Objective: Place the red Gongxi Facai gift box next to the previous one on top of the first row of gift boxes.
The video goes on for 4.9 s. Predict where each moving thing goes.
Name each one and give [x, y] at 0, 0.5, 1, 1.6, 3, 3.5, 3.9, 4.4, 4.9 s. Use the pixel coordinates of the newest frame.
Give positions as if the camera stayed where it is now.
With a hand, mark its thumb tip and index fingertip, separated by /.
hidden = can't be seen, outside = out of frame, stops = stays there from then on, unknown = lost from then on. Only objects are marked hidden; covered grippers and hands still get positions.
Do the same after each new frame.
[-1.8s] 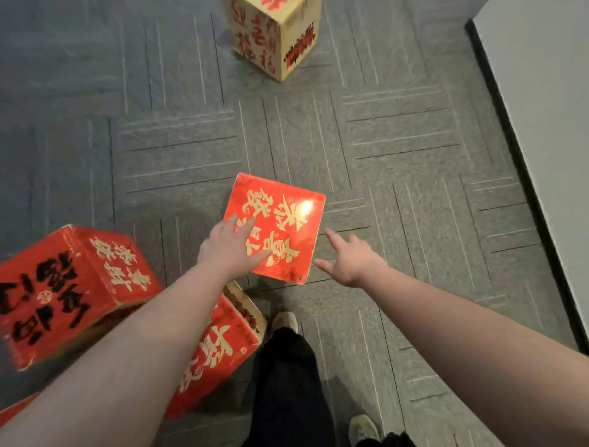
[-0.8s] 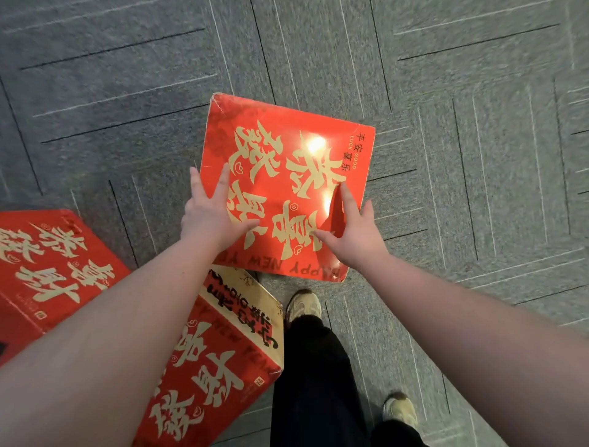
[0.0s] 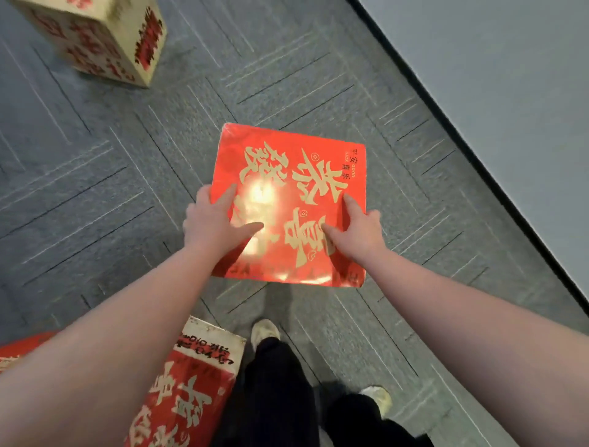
red Gongxi Facai gift box: [289, 205] outside outside outside hidden hidden hidden hidden outside
left hand: [262, 223]/[234, 182] outside unknown
right hand: [323, 222]/[348, 191] outside unknown

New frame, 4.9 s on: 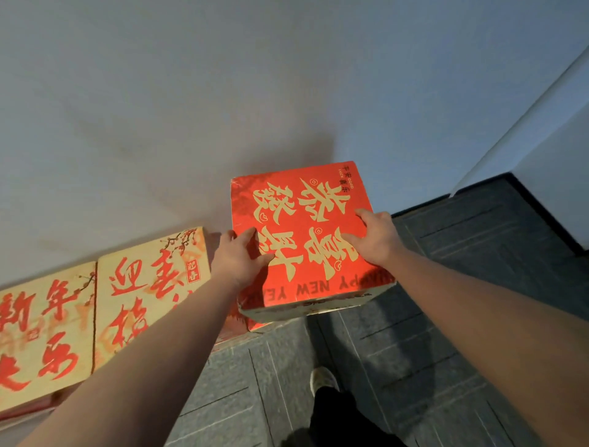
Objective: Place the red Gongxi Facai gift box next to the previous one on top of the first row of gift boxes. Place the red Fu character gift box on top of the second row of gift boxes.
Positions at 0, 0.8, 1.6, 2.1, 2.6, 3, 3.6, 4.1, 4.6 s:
red Gongxi Facai gift box: [307, 240] [290, 249] [276, 253] [267, 255] [261, 256] [257, 260] [267, 314] [267, 314] hidden
left hand: [275, 250]/[251, 225] [268, 265]/[249, 247] [254, 275]/[236, 256] [248, 276]/[229, 254] [243, 275]/[224, 256] [219, 265]/[201, 245] outside unknown
right hand: [342, 231]/[356, 208] [319, 246]/[328, 228] [305, 251]/[314, 232] [297, 253]/[305, 232] [292, 253]/[301, 230] [275, 243]/[281, 217] [66, 282]/[68, 220] outside unknown

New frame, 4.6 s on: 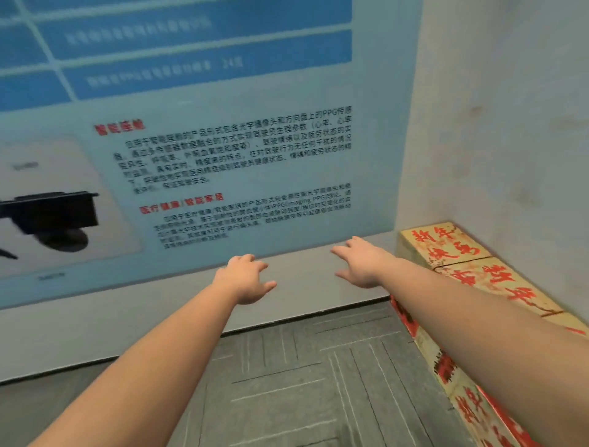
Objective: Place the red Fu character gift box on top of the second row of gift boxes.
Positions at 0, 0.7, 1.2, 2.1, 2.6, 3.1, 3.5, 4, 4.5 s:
left hand: [277, 279]/[267, 260] outside unknown
right hand: [334, 269]/[332, 246] outside outside unknown

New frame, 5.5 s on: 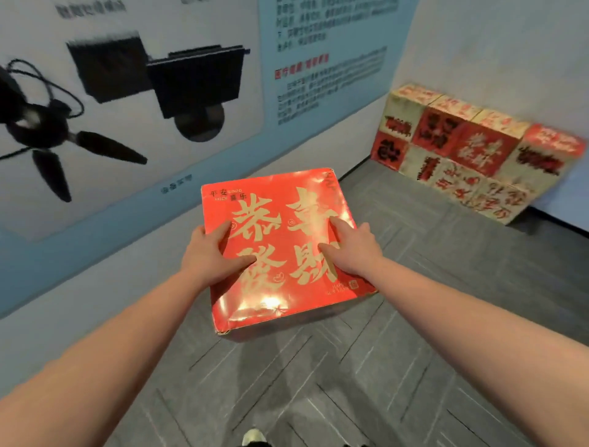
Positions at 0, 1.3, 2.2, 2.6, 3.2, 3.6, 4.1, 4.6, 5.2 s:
red Gongxi Facai gift box: [285, 251] [458, 85] [481, 41] [468, 37] [456, 48] [448, 53] [442, 53] [437, 51] [433, 49]
left hand: [256, 255]/[228, 218] [449, 58]/[445, 50] [473, 23]/[469, 20] [462, 21]/[459, 19] [448, 38]/[446, 36] [440, 46]/[438, 43] [432, 49]/[429, 47] [429, 48]/[424, 46] [426, 48]/[421, 45]
right hand: [319, 242]/[332, 215] [489, 69]/[506, 69] [505, 32]/[514, 33] [490, 28]/[497, 29] [473, 45]/[478, 46] [462, 53]/[467, 54] [456, 52]/[460, 52] [451, 50]/[454, 50] [444, 51]/[448, 51]

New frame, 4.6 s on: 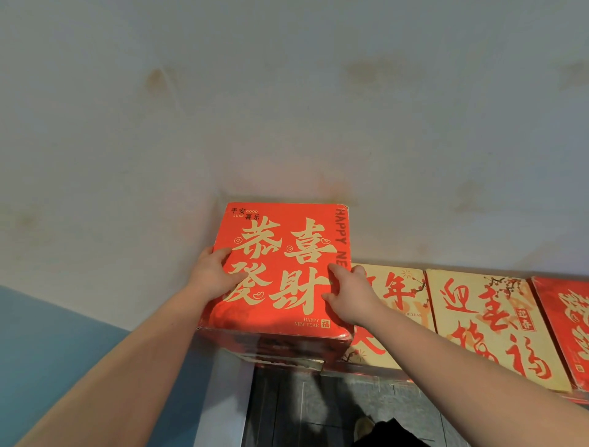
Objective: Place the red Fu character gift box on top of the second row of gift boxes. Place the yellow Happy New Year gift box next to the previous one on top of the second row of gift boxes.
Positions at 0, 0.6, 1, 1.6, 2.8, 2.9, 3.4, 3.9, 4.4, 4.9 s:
red Gongxi Facai gift box: [279, 277] [267, 275] [271, 272] [265, 264] stops
left hand: [249, 270]/[230, 248] [240, 273]/[221, 249] [244, 270]/[228, 248] [229, 371]/[202, 353] unknown
right hand: [322, 290]/[327, 263] [302, 290]/[308, 263] [302, 291]/[311, 265] [275, 319]/[276, 300] unknown

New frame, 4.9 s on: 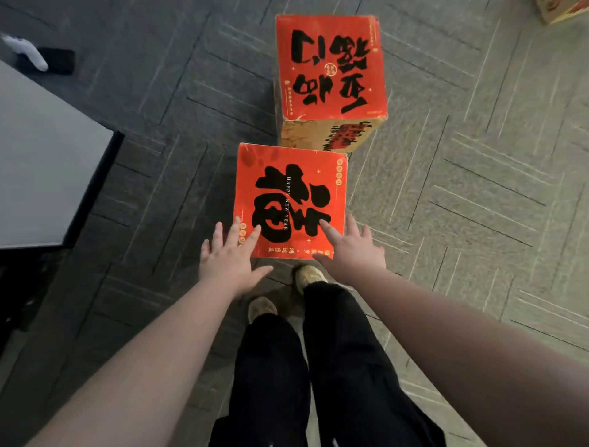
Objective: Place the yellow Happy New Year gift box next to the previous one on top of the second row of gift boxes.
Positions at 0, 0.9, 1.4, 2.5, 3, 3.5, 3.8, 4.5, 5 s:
red Fu character gift box: [290, 201] [288, 207] [241, 196] hidden hidden hidden hidden hidden hidden
left hand: [273, 262]/[257, 219] [272, 230]/[246, 197] [217, 235]/[159, 201] unknown
right hand: [315, 253]/[321, 217] [313, 228]/[317, 202] [282, 206]/[271, 170] unknown

